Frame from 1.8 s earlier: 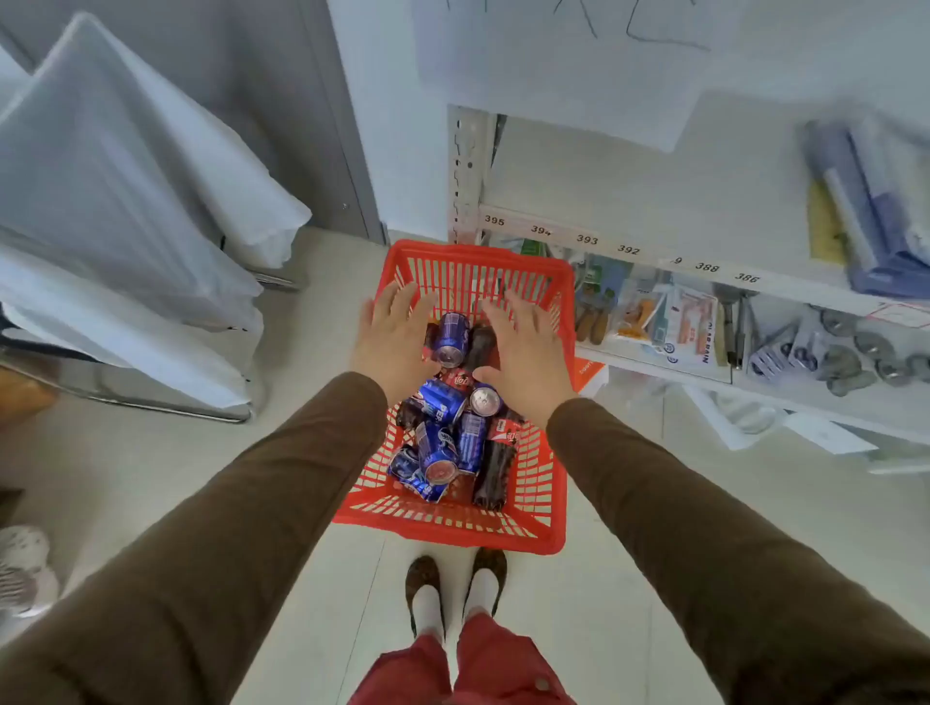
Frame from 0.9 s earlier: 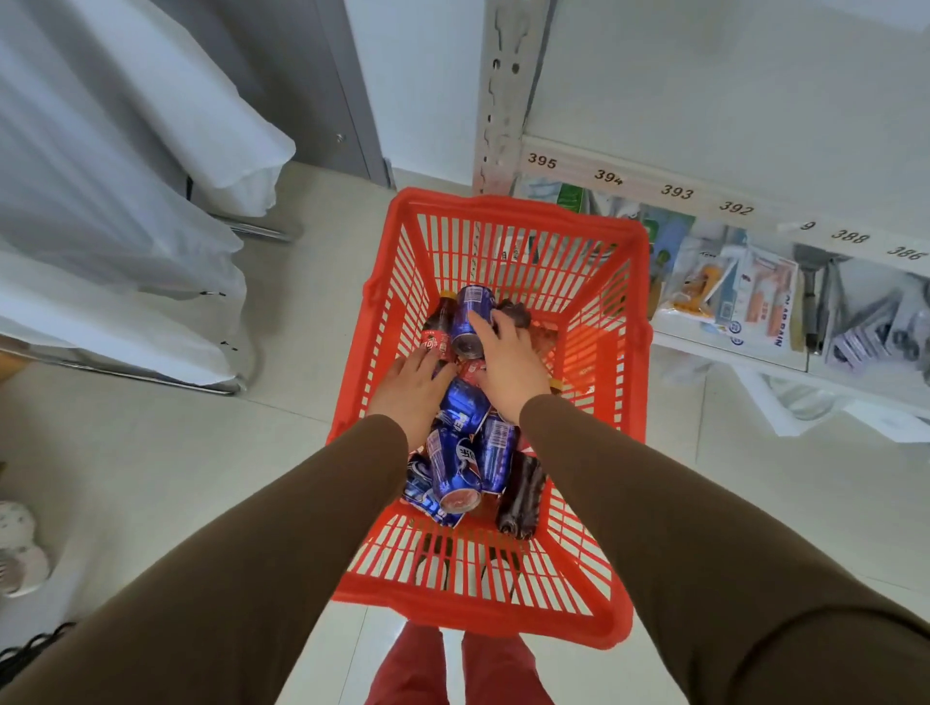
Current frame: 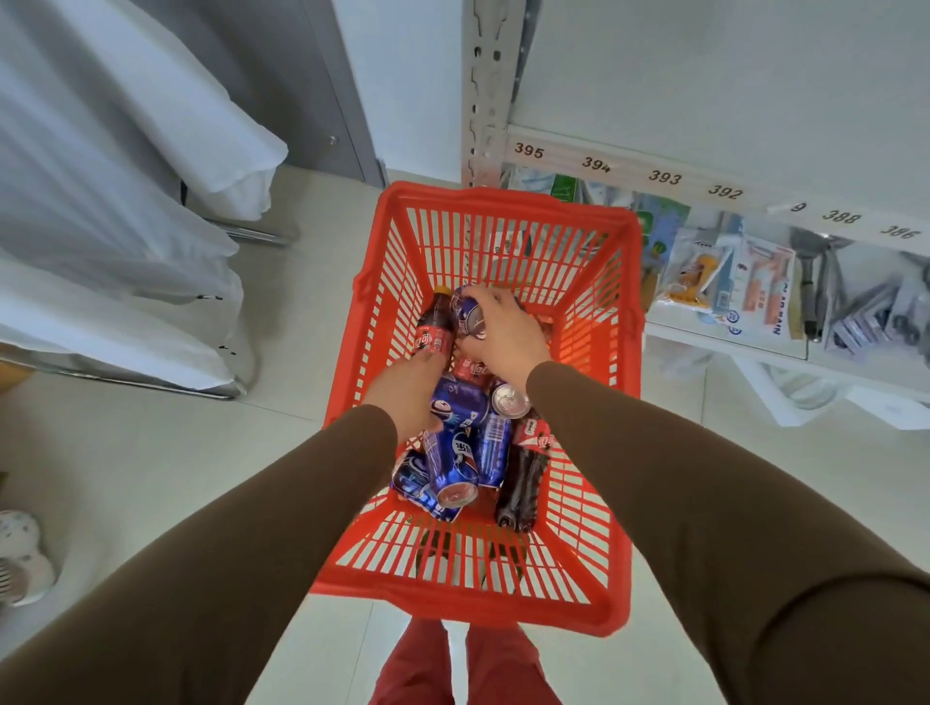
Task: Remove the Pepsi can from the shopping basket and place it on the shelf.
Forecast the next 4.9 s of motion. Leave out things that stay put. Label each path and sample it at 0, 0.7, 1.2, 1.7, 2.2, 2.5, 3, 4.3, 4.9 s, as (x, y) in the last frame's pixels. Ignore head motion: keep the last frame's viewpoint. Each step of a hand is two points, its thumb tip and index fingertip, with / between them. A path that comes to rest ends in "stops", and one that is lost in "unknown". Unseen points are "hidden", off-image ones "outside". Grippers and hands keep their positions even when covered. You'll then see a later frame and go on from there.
blue Pepsi can: (468, 314) (732, 301) outside hidden hidden hidden hidden hidden hidden
blue Pepsi can: (456, 403) (546, 299) outside hidden hidden hidden hidden hidden hidden
left hand: (436, 424)/(439, 366) (566, 321)/(500, 288) outside unknown
right hand: (465, 341)/(466, 295) (759, 278)/(787, 263) outside unknown

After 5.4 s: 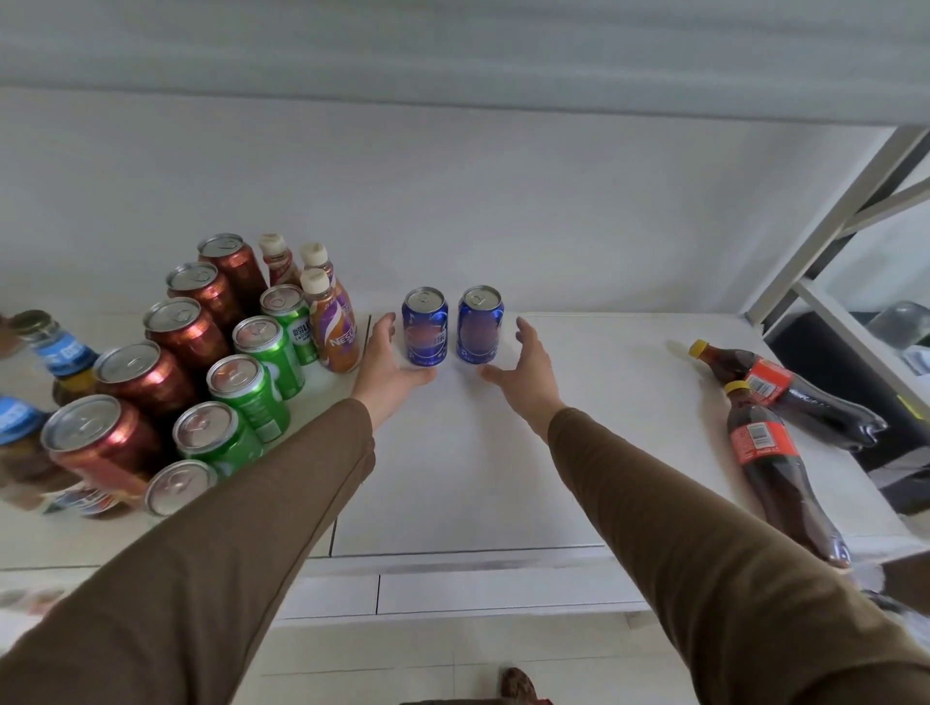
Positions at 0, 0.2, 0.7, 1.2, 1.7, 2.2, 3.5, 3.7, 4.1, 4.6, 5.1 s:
left hand: (435, 373)/(392, 318) (431, 394)/(384, 339) (346, 640)/(273, 569) unknown
right hand: (480, 368)/(520, 322) (479, 381)/(516, 333) (393, 578)/(392, 492) outside unknown

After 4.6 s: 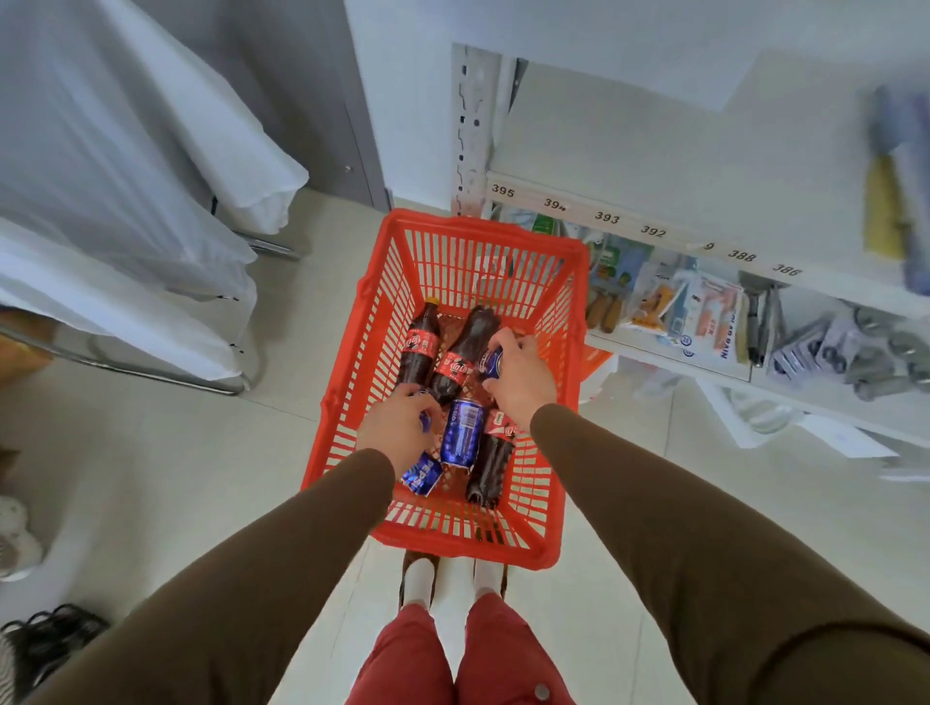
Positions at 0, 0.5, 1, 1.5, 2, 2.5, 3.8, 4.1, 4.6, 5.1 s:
blue Pepsi can: (423, 417) (535, 300) outside hidden hidden hidden hidden hidden hidden hidden
blue Pepsi can: (494, 362) (685, 331) outside hidden hidden hidden hidden hidden hidden hidden
left hand: (428, 435)/(436, 413) (542, 323)/(539, 251) outside unknown
right hand: (492, 382)/(494, 350) (670, 354)/(717, 303) outside unknown

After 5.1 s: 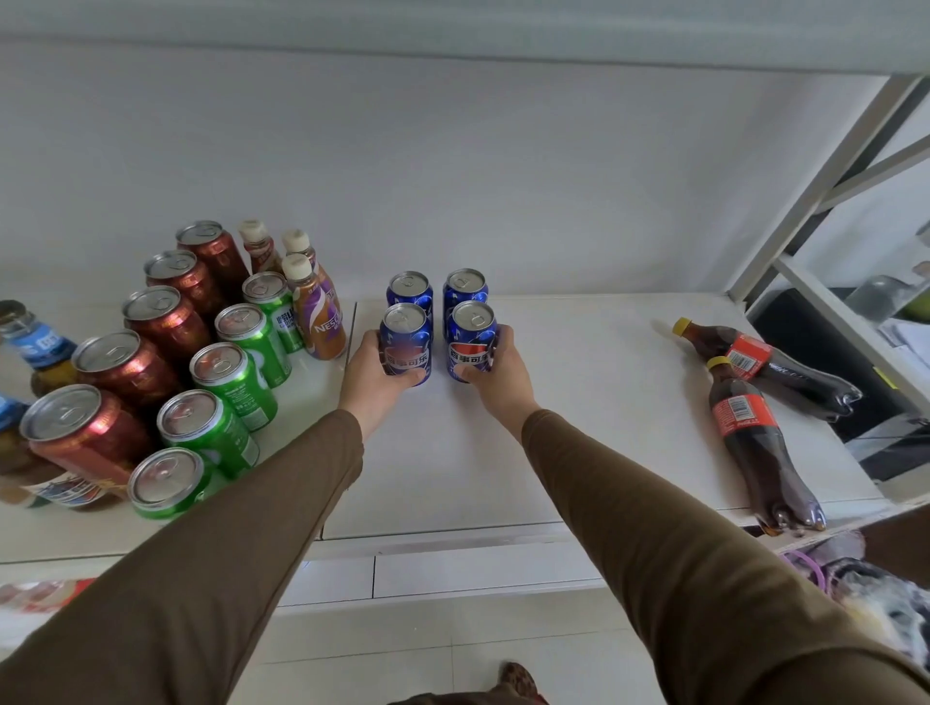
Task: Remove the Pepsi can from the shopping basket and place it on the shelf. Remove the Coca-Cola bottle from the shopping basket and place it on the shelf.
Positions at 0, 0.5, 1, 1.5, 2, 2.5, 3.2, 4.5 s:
left hand: (424, 375)/(399, 338) (427, 373)/(400, 339) (410, 429)/(356, 377) outside unknown
right hand: (457, 364)/(482, 330) (460, 365)/(483, 330) (450, 414)/(494, 353) outside/(309, 637) unknown

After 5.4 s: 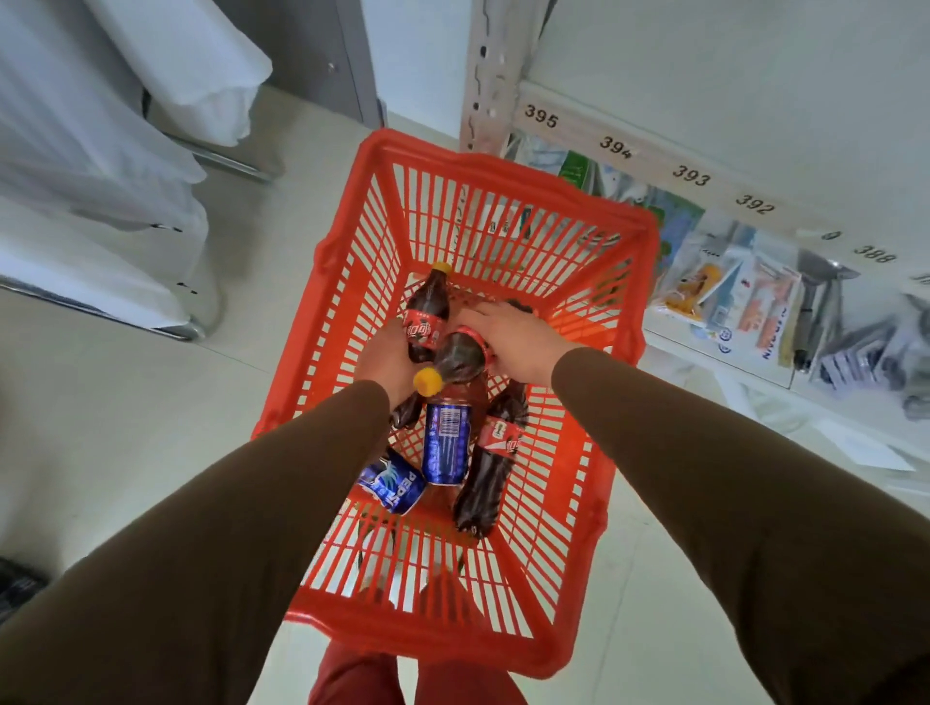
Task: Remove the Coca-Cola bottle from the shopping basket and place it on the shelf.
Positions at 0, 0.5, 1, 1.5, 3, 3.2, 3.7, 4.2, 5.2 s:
Coca-Cola bottle with yellow cap: (423, 331) (418, 332) (483, 278) outside hidden hidden hidden hidden hidden
Coca-Cola bottle with yellow cap: (472, 350) (493, 310) (656, 321) outside hidden hidden hidden hidden hidden
left hand: (438, 361)/(418, 337) (437, 374)/(416, 326) (505, 360)/(492, 263) outside unknown
right hand: (496, 366)/(455, 319) (475, 353)/(497, 286) (584, 346)/(652, 296) outside unknown

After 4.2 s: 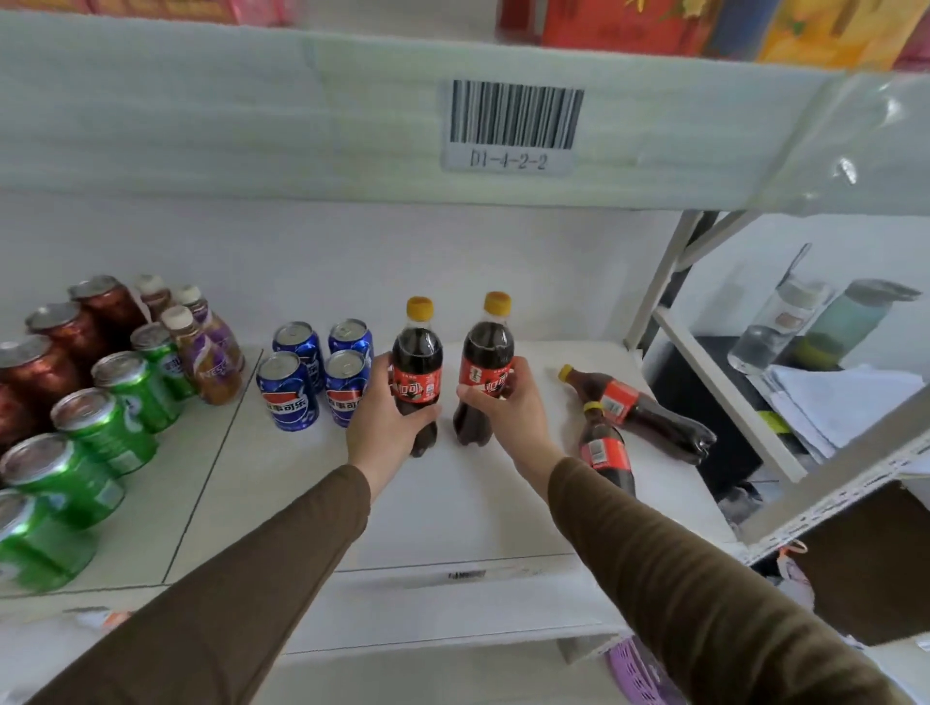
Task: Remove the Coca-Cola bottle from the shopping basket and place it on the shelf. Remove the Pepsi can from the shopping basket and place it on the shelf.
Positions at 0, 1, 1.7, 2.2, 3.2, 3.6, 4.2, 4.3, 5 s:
Coca-Cola bottle with yellow cap: (416, 378) (419, 323) (420, 323) (420, 323) hidden hidden hidden hidden hidden
Coca-Cola bottle with yellow cap: (484, 371) (476, 321) (476, 321) (476, 321) hidden hidden hidden hidden hidden
left hand: (442, 403)/(402, 352) (440, 349)/(407, 309) (444, 369)/(393, 324) (348, 487)/(307, 434) unknown
right hand: (459, 388)/(487, 365) (456, 336)/(480, 316) (452, 352)/(496, 319) (352, 452)/(362, 405) unknown

